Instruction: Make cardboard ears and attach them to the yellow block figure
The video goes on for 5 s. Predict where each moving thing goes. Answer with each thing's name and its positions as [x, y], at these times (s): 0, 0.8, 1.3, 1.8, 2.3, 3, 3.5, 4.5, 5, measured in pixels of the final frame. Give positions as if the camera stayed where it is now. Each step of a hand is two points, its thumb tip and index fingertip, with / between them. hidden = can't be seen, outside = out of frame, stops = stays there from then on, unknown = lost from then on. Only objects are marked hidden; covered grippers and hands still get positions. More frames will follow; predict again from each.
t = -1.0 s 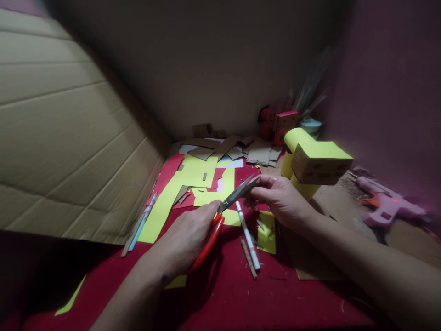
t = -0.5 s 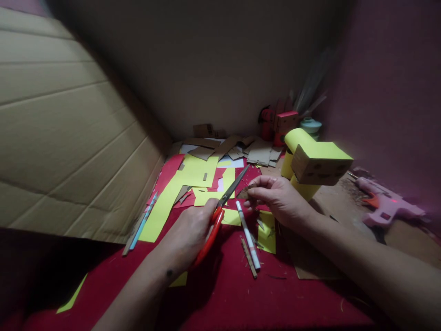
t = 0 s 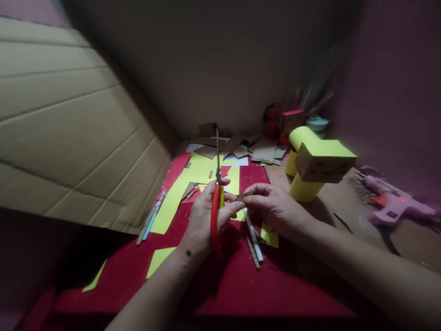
scissors with red and yellow handles: [218, 184] [230, 193] [223, 188] [205, 183] [236, 199] [238, 203] [237, 206] [209, 191] [209, 191]
small brown cardboard ear piece: [240, 198] [238, 206] [236, 205] [247, 190] [260, 162] [260, 168] [259, 171] [247, 191] [243, 187]
left hand: [245, 200]/[231, 184] [240, 211]/[237, 189] [239, 207]/[235, 190] [221, 193]/[220, 183] [240, 215]/[246, 196] [242, 215]/[247, 196] [245, 222]/[246, 203] [256, 189]/[248, 195] [234, 179]/[235, 176]
right hand: [243, 199]/[247, 200] [246, 213]/[242, 212] [240, 210]/[242, 211] [245, 193]/[249, 195] [259, 165]/[258, 163] [260, 170]/[265, 170] [259, 172]/[264, 172] [246, 199]/[250, 198] [248, 192]/[249, 192]

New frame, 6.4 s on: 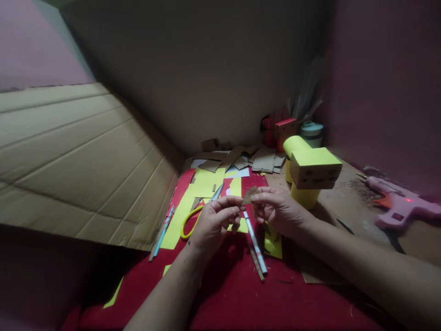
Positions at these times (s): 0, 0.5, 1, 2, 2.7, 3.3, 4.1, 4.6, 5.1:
scissors with red and yellow handles: [204, 207] [204, 207] [204, 207] [204, 207] [204, 207] [204, 207] [206, 206] [202, 211] [214, 232]
small brown cardboard ear piece: [249, 196] [248, 205] [247, 206] [247, 213] [246, 210] [243, 212] [242, 211] [243, 204] [242, 203]
left hand: [243, 210]/[243, 202] [248, 209]/[246, 208] [246, 208]/[244, 209] [251, 218]/[249, 211] [243, 210]/[241, 209] [245, 214]/[241, 214] [209, 217]/[205, 212] [199, 231]/[201, 207] [207, 245]/[217, 220]
right hand: [250, 198]/[255, 201] [248, 215]/[253, 215] [248, 214]/[249, 216] [253, 218]/[243, 216] [247, 214]/[242, 215] [248, 219]/[241, 215] [242, 211]/[248, 210] [244, 205]/[251, 204] [245, 207]/[252, 202]

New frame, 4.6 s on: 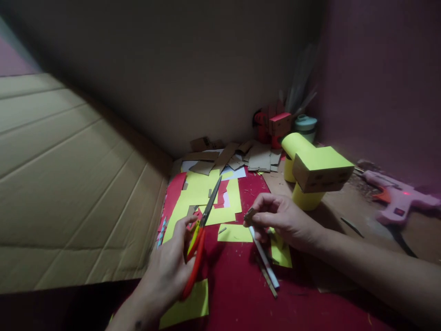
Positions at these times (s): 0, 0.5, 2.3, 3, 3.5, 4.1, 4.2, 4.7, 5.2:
scissors with red and yellow handles: [201, 226] [218, 253] [205, 224] [206, 213] stops
left hand: [199, 249]/[200, 220] [212, 266]/[219, 233] [210, 236]/[210, 219] [256, 218]/[246, 228] [245, 212]/[240, 222] [251, 217]/[247, 216] stops
right hand: [250, 219]/[258, 215] [252, 221]/[259, 214] [252, 221]/[257, 217] [247, 223]/[252, 215] [246, 219]/[248, 221] [254, 222]/[256, 220] [251, 220]/[254, 219] [249, 213]/[253, 214] [250, 210]/[254, 214]

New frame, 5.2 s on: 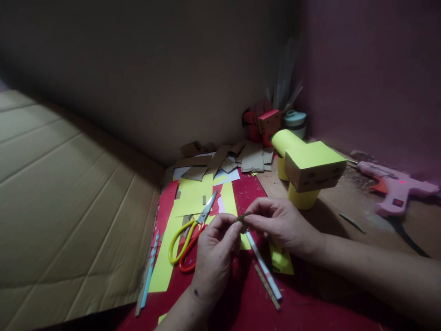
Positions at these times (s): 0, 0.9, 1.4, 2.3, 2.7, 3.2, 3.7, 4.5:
scissors with red and yellow handles: [197, 225] [197, 225] [197, 225] [198, 228] [188, 224] [202, 236] [224, 254] hidden
small brown cardboard ear piece: [242, 219] [243, 217] [245, 217] [249, 227] [247, 226] [248, 219] [248, 225] [245, 226]
left hand: [241, 223]/[238, 223] [243, 221]/[242, 224] [247, 223]/[243, 226] [206, 234]/[203, 233] [188, 243]/[186, 223] unknown

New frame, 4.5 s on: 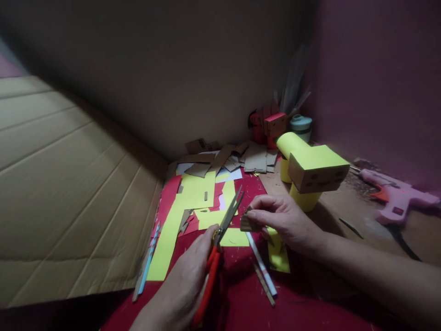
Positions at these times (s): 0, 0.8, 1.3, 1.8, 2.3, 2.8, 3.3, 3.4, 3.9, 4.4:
scissors with red and yellow handles: hidden [223, 250] [222, 250] [208, 234] [198, 227] [195, 229] stops
small brown cardboard ear piece: [247, 221] [248, 221] [248, 222] [244, 223] [245, 225] [243, 225] [242, 225] [243, 225] [243, 229] [244, 231]
right hand: [247, 214]/[251, 221] [248, 218]/[242, 219] [246, 218]/[241, 219] [245, 216]/[250, 223] [246, 216]/[252, 221] [246, 218]/[250, 221] [247, 208]/[246, 224] [244, 215]/[247, 224] [243, 221]/[252, 225] [243, 221]/[252, 225]

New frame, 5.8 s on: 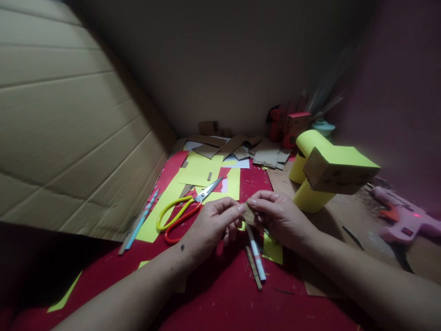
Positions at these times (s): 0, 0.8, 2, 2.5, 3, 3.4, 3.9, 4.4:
left hand: [247, 206]/[242, 220] [242, 204]/[241, 217] [248, 211]/[242, 218] [242, 202]/[242, 217] [249, 211]/[243, 221] [250, 213]/[243, 222] [251, 213]/[246, 226] [257, 225]/[240, 233]
right hand: [247, 200]/[252, 209] [246, 208]/[250, 205] [245, 210]/[253, 210] [247, 209]/[254, 209] [246, 210]/[254, 209] [244, 212]/[251, 210] [245, 210]/[251, 211] [249, 213]/[255, 215]

